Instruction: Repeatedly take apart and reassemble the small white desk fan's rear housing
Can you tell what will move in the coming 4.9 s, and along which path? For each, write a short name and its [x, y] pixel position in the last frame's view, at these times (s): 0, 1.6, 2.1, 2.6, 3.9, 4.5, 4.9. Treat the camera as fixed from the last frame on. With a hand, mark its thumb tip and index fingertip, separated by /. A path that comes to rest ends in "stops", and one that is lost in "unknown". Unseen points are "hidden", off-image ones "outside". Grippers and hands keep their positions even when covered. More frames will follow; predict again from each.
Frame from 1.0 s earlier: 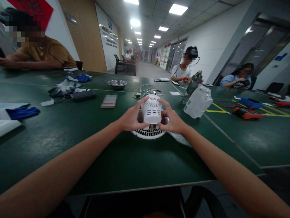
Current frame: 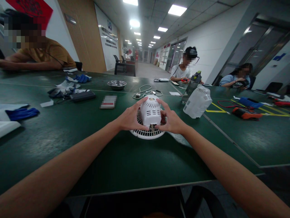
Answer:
white round fan grille with motor: [148, 129] [152, 105] [150, 109] stops
white vented motor cover: [150, 110] [166, 95] [158, 109] [179, 98] [180, 109] [180, 109] hidden
stack of white motor covers: [198, 102] [198, 102] [198, 102] [198, 102] [204, 96] [186, 93] [200, 96]
left hand: [147, 129]/[147, 97] [130, 98]/[131, 93] [139, 109]/[138, 108] [141, 111]/[139, 110] stops
right hand: [156, 127]/[157, 100] [168, 106]/[167, 98] [164, 107]/[158, 110] [178, 104]/[184, 95] [195, 101]/[207, 101] [179, 103]/[190, 99] [194, 101]/[207, 98]

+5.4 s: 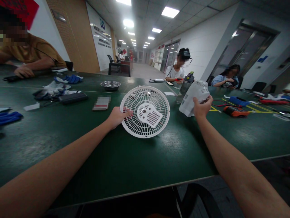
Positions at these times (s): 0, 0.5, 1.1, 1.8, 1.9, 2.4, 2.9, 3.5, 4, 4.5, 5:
white round fan grille with motor: [145, 112] [145, 112] [145, 112] [144, 111] [145, 112] [144, 111] [145, 108] [138, 123] stops
white vented motor cover: hidden hidden [183, 85] hidden hidden hidden hidden [159, 104] [159, 105] [160, 104] [157, 99]
left hand: [133, 113]/[132, 111] [133, 112]/[132, 112] [133, 112]/[132, 111] [132, 112]/[132, 111] [133, 112]/[132, 111] [132, 111]/[131, 111] [119, 99]/[127, 107] [127, 108]/[128, 109] [128, 108]/[129, 109] [128, 108]/[129, 109] [129, 109]/[132, 107]
right hand: [194, 98]/[207, 94] [196, 97]/[209, 92] [182, 96]/[194, 88] [162, 109]/[166, 104] [163, 105]/[164, 105] [156, 109]/[150, 116] [159, 106]/[161, 102] [150, 121]/[150, 111] [158, 111]/[163, 98] [168, 101]/[163, 105] [166, 99]/[162, 102]

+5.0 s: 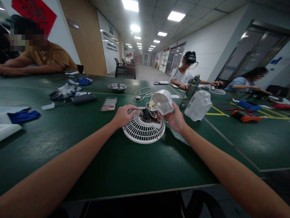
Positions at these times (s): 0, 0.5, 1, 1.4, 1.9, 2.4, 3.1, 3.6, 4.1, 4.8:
white round fan grille with motor: [144, 126] [144, 127] [143, 130] [143, 130] [143, 130] [143, 132] [143, 132] [147, 131] stops
white vented motor cover: [163, 102] [154, 106] [151, 113] [151, 112] [151, 113] [152, 114] stops
left hand: [136, 111]/[138, 109] [138, 114]/[142, 112] [139, 110]/[142, 111] [145, 122]/[143, 111] [146, 123]/[144, 112] [147, 125]/[146, 112] [146, 126]/[146, 112] [145, 121]/[146, 102] [149, 129]/[148, 100] [151, 131]/[148, 101]
right hand: [172, 102]/[168, 104] [160, 113]/[164, 102] [156, 122]/[160, 104] [154, 124]/[156, 104] [155, 124]/[156, 104] [155, 126]/[156, 105] [153, 126]/[155, 106] [158, 125]/[158, 103] [158, 128]/[157, 103] [156, 130]/[157, 103]

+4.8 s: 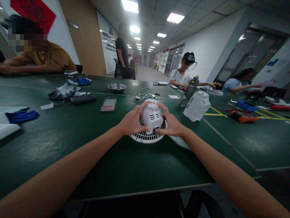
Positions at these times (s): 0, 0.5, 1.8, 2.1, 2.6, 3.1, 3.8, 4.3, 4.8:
white round fan grille with motor: [147, 132] [147, 128] [147, 116] [150, 109] [150, 113] stops
white vented motor cover: [152, 116] [153, 112] [159, 101] [159, 106] [166, 105] [171, 105] [180, 111] stops
stack of white motor covers: [197, 107] [197, 107] [197, 107] [197, 107] [197, 107] [197, 107] [198, 105] [201, 97] [185, 98]
left hand: [150, 130]/[148, 101] [146, 120]/[144, 102] [127, 101]/[134, 104] [137, 108]/[138, 108] [140, 112]/[139, 112] stops
right hand: [155, 130]/[156, 103] [156, 128]/[159, 100] [161, 114]/[165, 102] [165, 108]/[159, 111] unknown

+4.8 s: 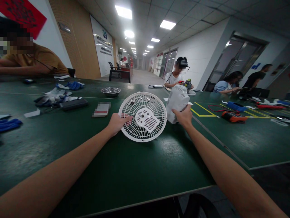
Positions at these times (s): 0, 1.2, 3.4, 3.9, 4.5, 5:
white round fan grille with motor: [143, 117] [143, 117] [141, 123] [138, 131] stops
white vented motor cover with QR label: hidden hidden hidden [159, 110] [164, 107] [164, 108]
stack of white motor covers: [178, 101] [189, 103] [184, 108] stops
left hand: [132, 117]/[130, 117] [132, 117]/[131, 116] [117, 104]/[126, 117] [129, 113]/[128, 121] stops
right hand: [173, 109]/[184, 105] [188, 104]/[201, 98] [155, 119]/[156, 110] [160, 115]/[165, 105] [171, 109]/[167, 110] [171, 109]/[166, 110]

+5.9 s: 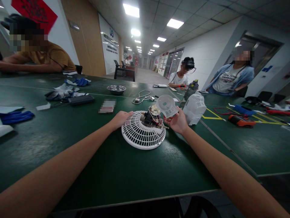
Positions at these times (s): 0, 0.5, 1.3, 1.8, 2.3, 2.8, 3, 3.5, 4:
white round fan grille with motor: [144, 130] [144, 131] [143, 136] [143, 135] [143, 135] [144, 134] [146, 132] [148, 136] [147, 135]
white vented motor cover with QR label: [167, 106] [153, 116] [151, 116] stops
left hand: [135, 112]/[133, 121] [137, 112]/[139, 108] [146, 127]/[144, 117] [147, 127]/[144, 116] [147, 127]/[145, 116] [146, 125]/[145, 115] [142, 120]/[145, 106] [149, 132]/[146, 101] [149, 132]/[149, 104]
right hand: [176, 107]/[169, 109] [157, 126]/[160, 106] [156, 128]/[157, 105] [156, 128]/[158, 104] [156, 130]/[158, 104] [156, 131]/[159, 104] [157, 129]/[161, 104] [157, 132]/[158, 105] [157, 132]/[157, 108]

